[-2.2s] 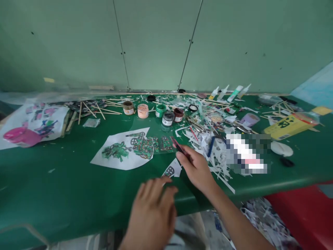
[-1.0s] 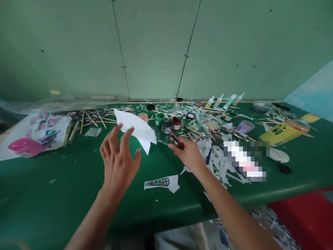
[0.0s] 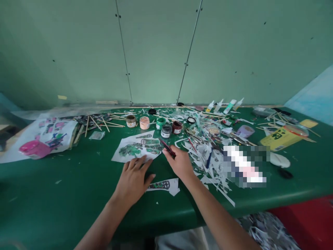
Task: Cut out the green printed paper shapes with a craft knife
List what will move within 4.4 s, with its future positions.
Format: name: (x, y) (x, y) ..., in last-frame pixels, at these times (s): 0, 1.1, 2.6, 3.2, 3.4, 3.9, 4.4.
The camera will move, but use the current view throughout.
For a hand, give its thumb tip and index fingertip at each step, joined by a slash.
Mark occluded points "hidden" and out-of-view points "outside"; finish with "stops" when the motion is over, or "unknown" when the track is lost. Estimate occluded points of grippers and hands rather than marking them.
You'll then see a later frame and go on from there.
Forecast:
red craft knife: (169, 149) (183, 186) (175, 191) (186, 203) (179, 188) (189, 200) (178, 191)
small green printed paper piece: (164, 185) (164, 188) (164, 191) (167, 189) stops
white paper sheet with green paint marks: (134, 148) (145, 148) stops
left hand: (147, 173)/(148, 161) (181, 212)/(174, 193) (162, 205)/(167, 192) (164, 202)/(168, 190) (165, 203)/(168, 190) (166, 203)/(170, 189) (166, 204)/(168, 192)
right hand: (166, 150)/(165, 154) (189, 191)/(186, 193) (185, 201)/(174, 186) (203, 222)/(185, 198) (193, 205)/(180, 186) (202, 217)/(185, 193) (196, 212)/(180, 190)

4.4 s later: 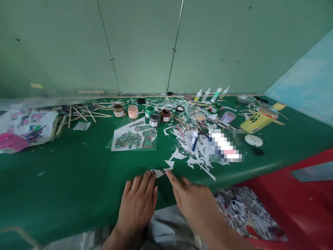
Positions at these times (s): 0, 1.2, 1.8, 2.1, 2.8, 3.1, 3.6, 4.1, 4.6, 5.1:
left hand: (153, 184)/(156, 174) (152, 187)/(157, 176) (151, 189)/(156, 177) (152, 188)/(156, 177) (154, 188)/(158, 176) (154, 187)/(157, 175) (154, 189)/(157, 176) (153, 189)/(157, 176) (147, 186)/(156, 178) (140, 185)/(154, 179)
right hand: (181, 188)/(167, 172) (179, 194)/(164, 174) (175, 180)/(165, 168) (174, 183)/(163, 170) (172, 180)/(161, 169) (171, 180)/(160, 171) (175, 185)/(162, 171) (179, 191)/(163, 171) (184, 187)/(170, 173) (170, 181)/(159, 171)

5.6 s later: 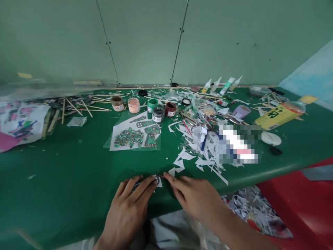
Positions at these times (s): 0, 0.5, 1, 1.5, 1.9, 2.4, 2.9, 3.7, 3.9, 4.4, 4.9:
red craft knife: (164, 177) (165, 180) (162, 162) (171, 169) (165, 175) (166, 176) (166, 179) (166, 161) (168, 154) (171, 177) (169, 178)
small green printed paper piece: (155, 181) (156, 182) (154, 183) (160, 185) (162, 185) (162, 186) (163, 192) (167, 193) (168, 192) (170, 185) (168, 183)
left hand: (143, 192)/(158, 184) (143, 191)/(158, 183) (143, 191)/(157, 186) (158, 193)/(162, 181) (159, 195)/(162, 181) (159, 194)/(162, 180) (157, 194)/(162, 181) (160, 196)/(164, 182) stops
right hand: (177, 187)/(163, 174) (185, 200)/(167, 177) (165, 174)/(163, 160) (182, 179)/(170, 163) (179, 188)/(165, 173) (181, 190)/(166, 174) (187, 202)/(169, 178) (167, 167)/(166, 159) (175, 164)/(169, 154) (180, 183)/(168, 171) (179, 183)/(166, 172)

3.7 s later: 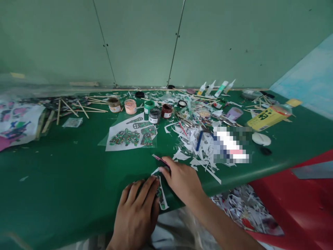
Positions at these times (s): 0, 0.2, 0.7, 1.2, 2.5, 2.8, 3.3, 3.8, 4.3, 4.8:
red craft knife: (161, 162) (164, 155) (166, 178) (164, 179) (165, 179) (167, 181) (174, 184) (188, 153) (172, 155) (172, 155)
small green printed paper piece: (161, 193) (163, 192) (165, 185) (163, 184) (163, 184) (164, 184) (165, 185) (160, 178) (156, 177) (156, 176)
left hand: (155, 196)/(159, 183) (155, 196)/(159, 181) (157, 196)/(158, 180) (157, 196)/(158, 180) (157, 196)/(159, 181) (156, 196)/(159, 181) (157, 196)/(160, 181) (153, 189)/(154, 174) (149, 185)/(149, 170) (148, 185)/(149, 170)
right hand: (162, 168)/(161, 161) (170, 165)/(165, 155) (175, 183)/(163, 172) (173, 183)/(161, 173) (187, 198)/(167, 176) (190, 201)/(169, 178) (198, 205)/(175, 182) (195, 171)/(182, 158) (242, 151)/(242, 143) (239, 151)/(235, 143)

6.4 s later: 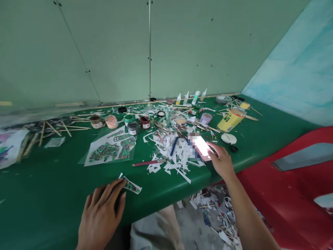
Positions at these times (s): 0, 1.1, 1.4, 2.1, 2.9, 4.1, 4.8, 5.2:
red craft knife: (148, 163) (148, 163) (148, 163) (152, 165) (148, 168) (141, 181) (133, 185) (133, 185)
small green printed paper piece: (131, 185) (131, 189) (131, 191) (128, 193) (128, 191) (129, 190) (127, 189) (127, 189)
left hand: (122, 195)/(126, 181) (121, 201)/(126, 189) stops
right hand: (210, 151)/(207, 145) (142, 181)/(139, 178) (133, 178)/(134, 175) (134, 176)/(132, 175) (147, 167)/(149, 167) (141, 184)/(138, 179) (136, 188)/(132, 184) (138, 186)/(133, 182)

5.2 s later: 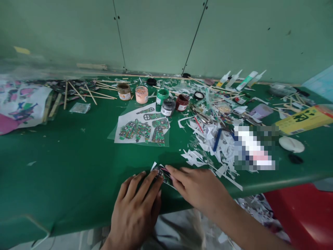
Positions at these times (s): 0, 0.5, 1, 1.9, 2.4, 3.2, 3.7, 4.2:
red craft knife: (165, 171) (168, 174) (166, 171) (166, 172) (168, 176) (168, 176) (170, 177) (172, 177)
right hand: (175, 175)/(166, 168) (179, 179)/(171, 171) (178, 181)/(167, 170) (177, 182)/(167, 170) (183, 187)/(171, 171) (186, 192)/(172, 171) (189, 193)/(174, 173) (194, 198)/(176, 175)

